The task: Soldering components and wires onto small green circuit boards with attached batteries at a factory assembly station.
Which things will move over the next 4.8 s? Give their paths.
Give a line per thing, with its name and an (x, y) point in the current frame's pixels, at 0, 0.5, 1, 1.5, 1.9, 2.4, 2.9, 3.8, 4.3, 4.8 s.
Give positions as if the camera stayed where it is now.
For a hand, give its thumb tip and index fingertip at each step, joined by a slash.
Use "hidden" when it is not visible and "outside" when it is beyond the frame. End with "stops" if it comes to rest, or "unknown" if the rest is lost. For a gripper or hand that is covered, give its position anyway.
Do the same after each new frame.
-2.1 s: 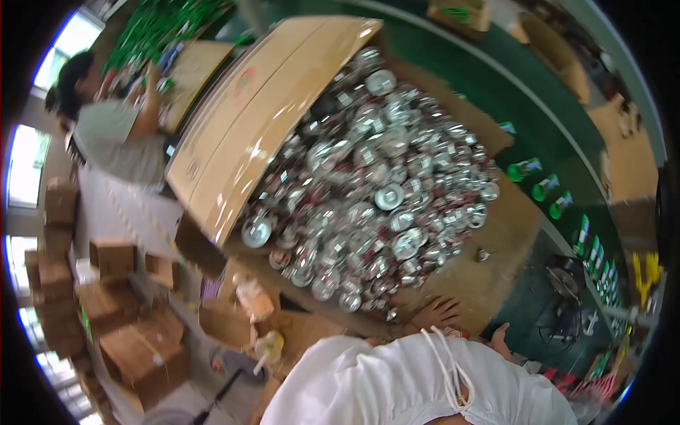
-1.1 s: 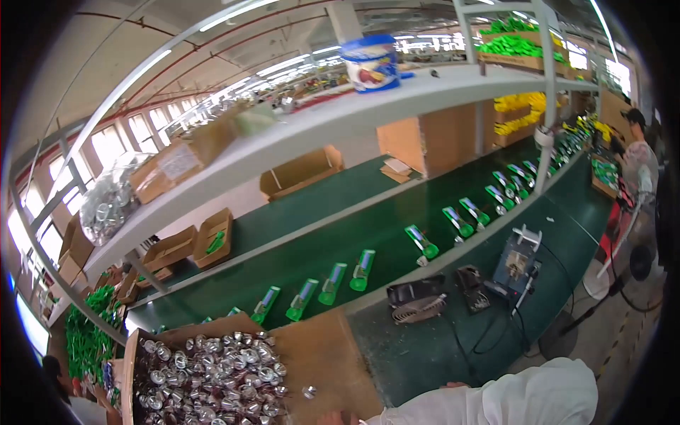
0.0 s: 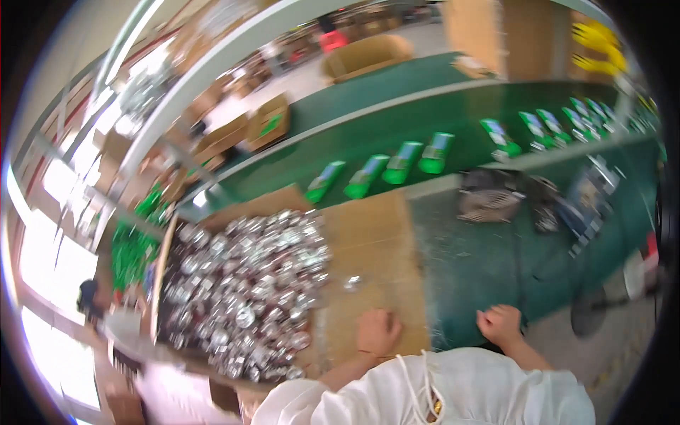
soldering iron: (568, 216) (568, 216) (568, 216) (568, 216) (567, 215) (577, 212) (514, 263) (456, 282) (446, 289) (441, 287)
green housing with battery and circuit board: (436, 153) (436, 153) (436, 153) (436, 153) (439, 165) (360, 231) (356, 233) (392, 260) stops
green housing with battery and circuit board: (402, 163) (402, 163) (402, 163) (402, 163) (419, 165) (336, 238) (333, 240) stops
silver reflector cup with wires: (353, 283) (353, 283) (353, 283) (353, 283) (353, 283) (353, 283) hidden hidden (383, 309) (383, 309)
left hand: (397, 317)/(392, 311) (397, 321)/(392, 314) (397, 314)/(394, 304) (432, 178)/(425, 156) (426, 176)/(423, 176) (348, 253)/(340, 244) (358, 271)/(352, 266) (383, 290)/(380, 289) (386, 291)/(384, 293) (386, 292)/(385, 293)
right hand: (481, 312)/(490, 322) (489, 325)/(496, 324) (487, 298)/(487, 301) (555, 224)/(553, 221) (555, 205)/(557, 202) (561, 201)/(565, 203) (508, 263)/(511, 258) (444, 287)/(445, 278) (432, 291)/(435, 287) (430, 289)/(434, 286)

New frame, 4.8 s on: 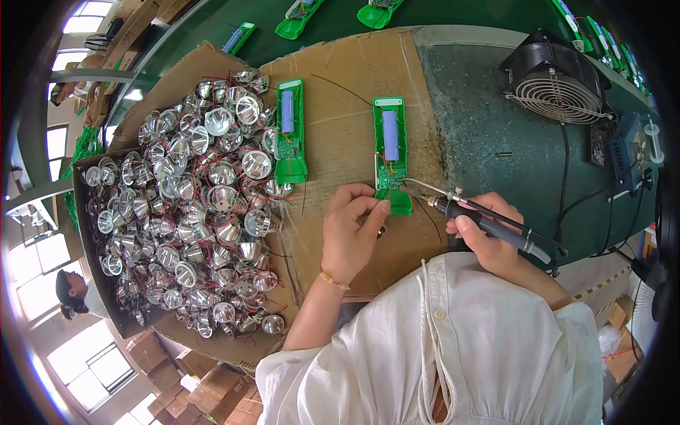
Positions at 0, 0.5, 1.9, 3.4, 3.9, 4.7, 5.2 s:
soldering iron: (484, 222) (488, 223) (476, 225) (521, 204) (529, 194) (512, 222) (491, 224)
green housing with battery and circuit board: (380, 10) (380, 10) (380, 10) (411, 14) (396, 152) stops
silver reflector cup with wires: (380, 231) (381, 231) (383, 230) (475, 2) stops
silver reflector cup with wires: hidden hidden hidden hidden hidden (276, 196) (305, 201)
left hand: (385, 204)/(381, 204) (385, 202)/(380, 204) (383, 193)/(382, 201) (407, 51)/(385, 27) (298, 205)/(278, 201) (266, 196)/(260, 190) (383, 193)/(380, 193)
right hand: (462, 216)/(465, 207) (467, 218)/(471, 209) (452, 219)/(455, 208) (500, 195)/(502, 187) (518, 183)/(515, 174) (499, 214)/(500, 202) (467, 220)/(473, 206)

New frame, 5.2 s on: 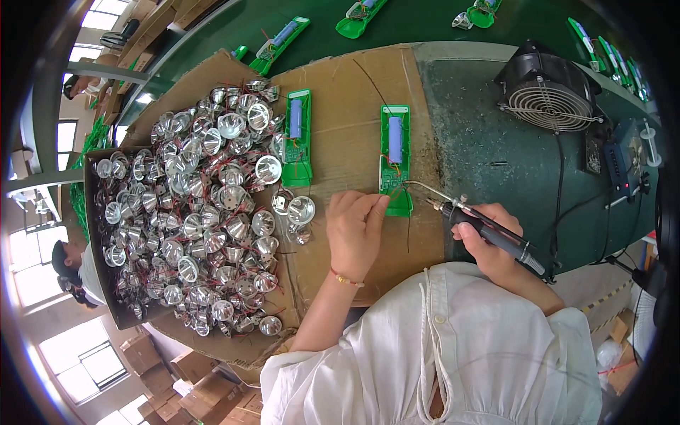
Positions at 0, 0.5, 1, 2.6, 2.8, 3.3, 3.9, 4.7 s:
soldering iron: (486, 228) (479, 229) (482, 225) (487, 221) (501, 219) (514, 213) (511, 228) (481, 217)
silver reflector cup with wires: (309, 204) (337, 210) (364, 216) (363, 209) (361, 207) (372, 240) (372, 230) (372, 217)
left hand: (383, 200)/(380, 199) (385, 199)/(380, 201) (385, 198)/(380, 199) (386, 196)/(382, 194) (384, 195)/(381, 194) (369, 200)/(363, 196) (382, 202)/(379, 201) (387, 198)/(382, 200)
right hand: (463, 225)/(468, 212) (455, 224)/(461, 215) (459, 217)/(464, 208) (464, 211)/(466, 203) (481, 209)/(480, 203) (501, 202)/(501, 195) (495, 219)/(496, 208) (458, 209)/(459, 201)

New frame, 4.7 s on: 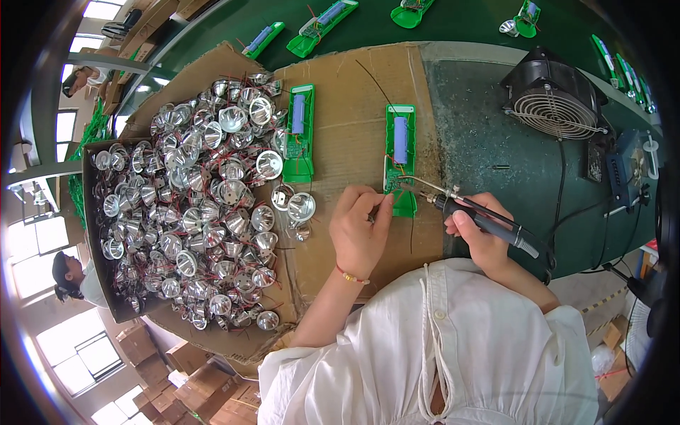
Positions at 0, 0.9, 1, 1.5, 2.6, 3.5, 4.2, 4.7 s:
soldering iron: (480, 220) (480, 220) (480, 220) (484, 220) (482, 220) (516, 214) stops
green housing with battery and circuit board: (399, 160) (399, 160) (399, 160) (399, 160) (399, 160) (396, 160) (401, 8) (401, 7)
silver reflector cup with wires: (372, 216) (367, 213) (367, 213) hidden hidden hidden (387, 46) (395, 41)
left hand: (388, 196)/(383, 199) (388, 198)/(384, 196) (388, 198)/(384, 196) (391, 196)/(386, 194) (390, 193)/(387, 192) (385, 194)/(379, 196) (388, 19)/(383, 22) (384, 18)/(378, 23)
right hand: (458, 211)/(459, 203) (457, 212)/(459, 203) (458, 212)/(459, 204) (461, 211)/(462, 202) (459, 212)/(460, 205) (502, 204)/(502, 197) (497, 201)/(498, 196) (495, 206)/(498, 200)

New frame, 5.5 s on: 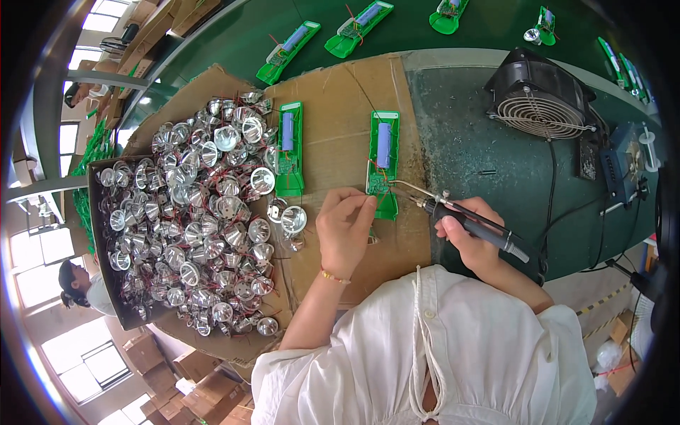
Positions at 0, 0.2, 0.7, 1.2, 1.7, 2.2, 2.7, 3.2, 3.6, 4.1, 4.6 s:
soldering iron: (471, 224) (466, 223) (476, 222) (494, 221) (502, 215) (493, 221) (502, 205) (498, 232) (491, 234) (486, 237) (471, 233)
green housing with battery and circuit board: (382, 165) (385, 164) (385, 164) (382, 163) (415, 37) outside (432, 4) stops
green housing with battery and circuit board: (448, 14) (448, 14) (448, 14) (448, 14) (448, 14) (448, 14) (374, 167) stops
silver reflector cup with wires: (372, 238) (367, 241) (363, 237) (369, 235) (436, 81) (419, 11) (420, 26) stops
silver reflector cup with wires: (293, 220) (293, 220) (293, 220) (293, 220) (293, 220) (293, 220) (293, 220) (293, 220) (283, 201) hidden hidden
silver reflector cup with wires: (277, 210) (277, 210) (277, 210) (277, 210) (277, 210) (277, 210) (277, 210) (277, 210) (273, 214) (308, 228) (308, 228)
left hand: (371, 200)/(368, 197) (372, 201)/(369, 198) (374, 199)/(371, 197) (364, 198)/(364, 196) (387, 66)/(382, 76) (442, 19)/(432, 20) (357, 206)/(352, 212) (299, 255)/(299, 244) (287, 214)/(288, 210) (367, 210)/(358, 194) (367, 211)/(359, 205)
right hand: (446, 218)/(449, 209) (440, 216)/(443, 207) (452, 211)/(454, 202) (474, 209)/(475, 201) (477, 204)/(481, 197) (468, 214)/(475, 201) (491, 197)/(491, 190) (479, 220)/(482, 213) (474, 226)/(477, 217) (463, 227)/(465, 217) (447, 226)/(450, 216)

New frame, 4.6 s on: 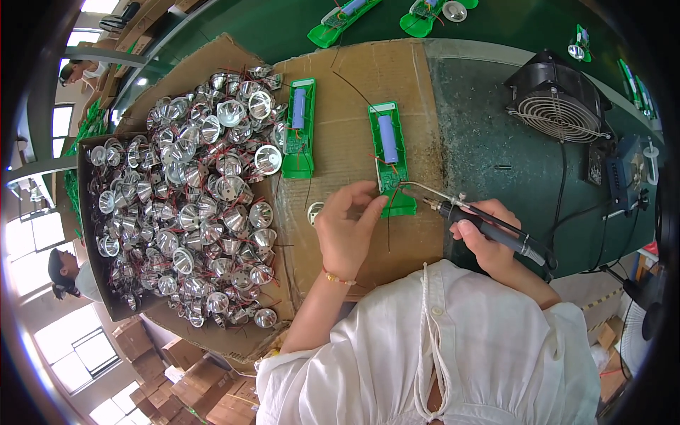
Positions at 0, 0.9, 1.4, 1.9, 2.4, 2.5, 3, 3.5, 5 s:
soldering iron: (487, 226) (487, 217) (492, 220) (508, 227) (499, 231) (492, 228) (487, 226) (502, 225) (505, 214)
green housing with battery and circuit board: (390, 158) (390, 158) (390, 158) (390, 158) (390, 158) (390, 158) (390, 158) (391, 159) (335, 0)
green housing with battery and circuit board: (423, 16) (423, 16) (423, 16) (423, 16) (423, 16) (423, 16) (423, 16) (423, 16) (459, 14)
silver reflector cup with wires: hidden hidden hidden (357, 212) (372, 222) (372, 220) (371, 211) (371, 209) (318, 43)
left hand: (379, 199)/(371, 192) (387, 191)/(375, 172) (388, 189)/(374, 168) (311, 212)/(308, 205) (375, 199)/(374, 195) (382, 196)/(380, 194) (389, 197)/(384, 199) (389, 196)/(383, 199) (433, 29)/(426, 33)
right hand: (463, 218)/(466, 208) (465, 205)/(463, 199) (468, 209)/(468, 199) (484, 213)/(482, 203) (475, 219)/(474, 209) (472, 219)/(471, 209) (461, 215)/(464, 208) (482, 211)/(482, 203) (480, 201)/(484, 193)

